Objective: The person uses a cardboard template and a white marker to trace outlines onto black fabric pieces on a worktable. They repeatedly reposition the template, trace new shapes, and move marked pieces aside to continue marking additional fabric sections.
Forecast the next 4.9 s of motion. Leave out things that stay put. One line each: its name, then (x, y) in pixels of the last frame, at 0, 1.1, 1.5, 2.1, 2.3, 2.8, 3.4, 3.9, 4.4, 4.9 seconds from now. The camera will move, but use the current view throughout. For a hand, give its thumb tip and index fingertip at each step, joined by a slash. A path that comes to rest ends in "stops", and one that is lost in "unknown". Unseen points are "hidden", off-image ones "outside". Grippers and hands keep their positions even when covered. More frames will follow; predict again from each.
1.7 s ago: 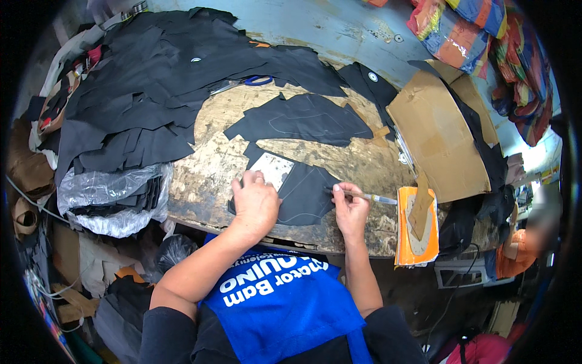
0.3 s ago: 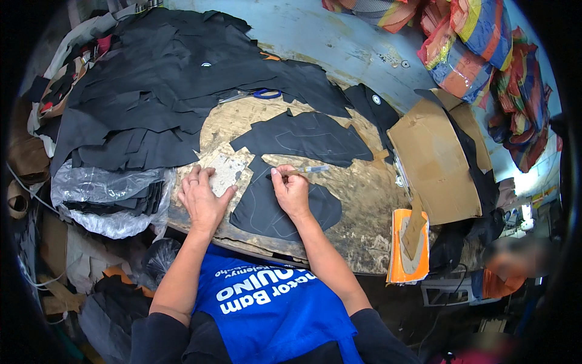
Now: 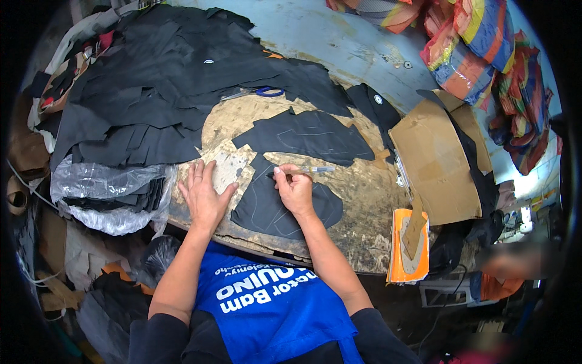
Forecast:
white marker pen: (305, 170) (308, 183) (290, 194) (298, 199) (296, 199) (295, 202) (367, 222) (341, 222) stops
white and brown cardboard template: (228, 169) (223, 177) (223, 177) (223, 177) (223, 177) (223, 177) (223, 177) (225, 172) (230, 174) (265, 191)
left hand: (234, 188)/(210, 163) (182, 288)/(170, 282) (183, 273)/(171, 269) (194, 259)/(183, 258) (196, 256)/(185, 255) (194, 255)/(182, 253) (184, 273)/(179, 275) (233, 200)/(219, 170) (214, 169)/(215, 160) (257, 189)/(252, 173)
right hand: (275, 169)/(276, 173) (287, 166)/(283, 160) (280, 175)/(279, 169) (292, 179)/(289, 170) (290, 181)/(287, 174) (288, 183)/(284, 178) (366, 192)/(367, 191) (324, 217)/(342, 199) stops

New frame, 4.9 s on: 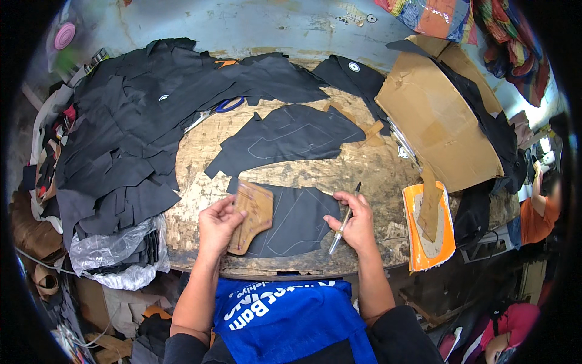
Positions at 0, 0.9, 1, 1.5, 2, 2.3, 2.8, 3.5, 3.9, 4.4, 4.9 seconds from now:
white marker pen: (345, 220) (337, 217) (321, 225) (319, 151) (280, 236) (317, 183) (333, 160) (303, 171) (411, 163) (326, 175) (430, 68)
white and brown cardboard template: (252, 213) (296, 220) (258, 204) (215, 208) (203, 205) (205, 206) (218, 207) stops
rounded black fabric piece with traced outlines: (287, 220) (287, 220) (288, 222) (285, 171) (239, 185) (268, 172) (317, 137) (324, 133) (404, 133) (334, 139) (334, 139)
left hand: (244, 212)/(237, 197) (286, 220)/(281, 206) (249, 210)/(243, 199) (203, 208)/(200, 195) (194, 209)/(191, 196) (197, 208)/(192, 195) (210, 205)/(203, 194) stops
right hand: (327, 220)/(338, 196) (325, 219)/(332, 196) (318, 221)/(317, 204) (318, 146)/(322, 137) (273, 223)/(268, 218) (304, 160)/(305, 151) (323, 147)/(330, 142) (299, 162)/(304, 153) (421, 142)/(426, 137) (320, 155)/(329, 142) (434, 64)/(435, 58)

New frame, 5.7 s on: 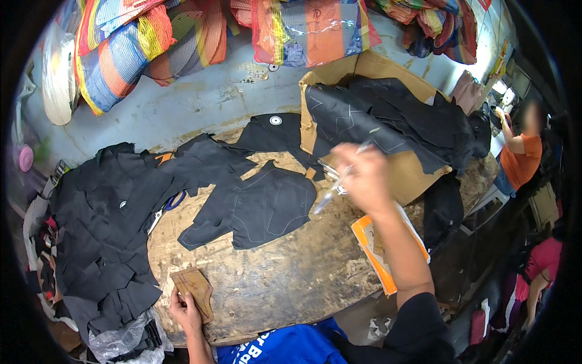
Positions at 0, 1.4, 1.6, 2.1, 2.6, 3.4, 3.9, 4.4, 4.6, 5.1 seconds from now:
white marker pen: (338, 182) (276, 323) (302, 285) (307, 280) (305, 278) (277, 186) (273, 191) (266, 193) (265, 248) (443, 71)
white and brown cardboard template: (195, 290) (197, 289) (198, 289) (257, 290) (220, 283) (196, 291) (196, 291) (196, 291) (196, 291) (199, 288)
rounded black fabric piece with traced outlines: (272, 206) (272, 206) (272, 206) (272, 206) (272, 206) (261, 209) (255, 210) (254, 213) (236, 226) (372, 86)
long black fabric piece with traced outlines: (218, 209) (218, 209) (218, 209) (218, 209) (218, 209) (218, 209) (198, 232) (190, 234) (180, 251) (342, 85)
boot-shaped black fabric piece with traced outlines: hidden (253, 270) (253, 273) (253, 273) (253, 273) (259, 208) (256, 216) (250, 219) (230, 231) (378, 97)
left hand: (187, 291)/(180, 283) (191, 291)/(184, 282) (192, 292)/(185, 283) (253, 289)/(252, 275) (220, 288)/(217, 282) (220, 307)/(213, 296) (223, 306)/(214, 295) (221, 305)/(213, 294) (220, 305)/(211, 294) (229, 308)/(214, 289)
right hand: (352, 159)/(346, 145) (261, 320)/(258, 306) (281, 287)/(290, 265) (291, 280)/(296, 259) (288, 277)/(297, 254) (270, 198)/(274, 163) (270, 203)/(262, 181) (260, 197)/(251, 186) (252, 227)/(239, 224) (406, 68)/(409, 57)

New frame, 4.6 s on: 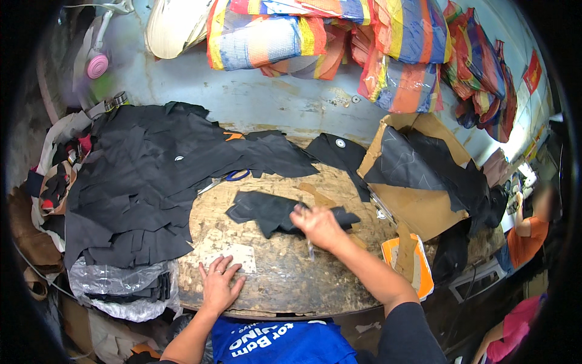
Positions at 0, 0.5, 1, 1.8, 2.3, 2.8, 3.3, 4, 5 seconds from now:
white marker pen: (309, 240) (480, 143) (447, 169) (310, 216) (319, 213) (317, 213) (310, 229) (365, 221) (298, 247)
white and brown cardboard template: (233, 258) (236, 256) (262, 228) (286, 203) (305, 197) stops
rounded black fabric piece with traced outlines: (289, 215) (428, 141) hidden hidden hidden hidden hidden hidden hidden
long black fabric piece with traced outlines: (264, 209) (421, 133) hidden hidden hidden hidden hidden hidden hidden
boot-shaped black fabric piece with traced outlines: (286, 216) (433, 149) hidden hidden hidden hidden hidden hidden hidden
plain black fabric piece with curved edge: hidden (276, 156) (276, 156) (276, 156) (279, 159) (280, 161) (267, 270) (287, 246) (270, 260)
left hand: (243, 280)/(239, 268) (251, 286)/(243, 265) (299, 251)/(283, 235) outside/(301, 350) (286, 181)/(281, 170) (278, 178)/(276, 178) (242, 283)/(225, 273) (224, 264)/(220, 243) (238, 265)/(232, 262)
right hand: (305, 220)/(295, 213) (456, 135)/(460, 127) (450, 153)/(458, 151) (301, 212)/(307, 203) (315, 210)/(320, 203) (315, 209)/(320, 199) (302, 221)/(311, 219) (328, 206)/(337, 204) (290, 242)/(301, 239)

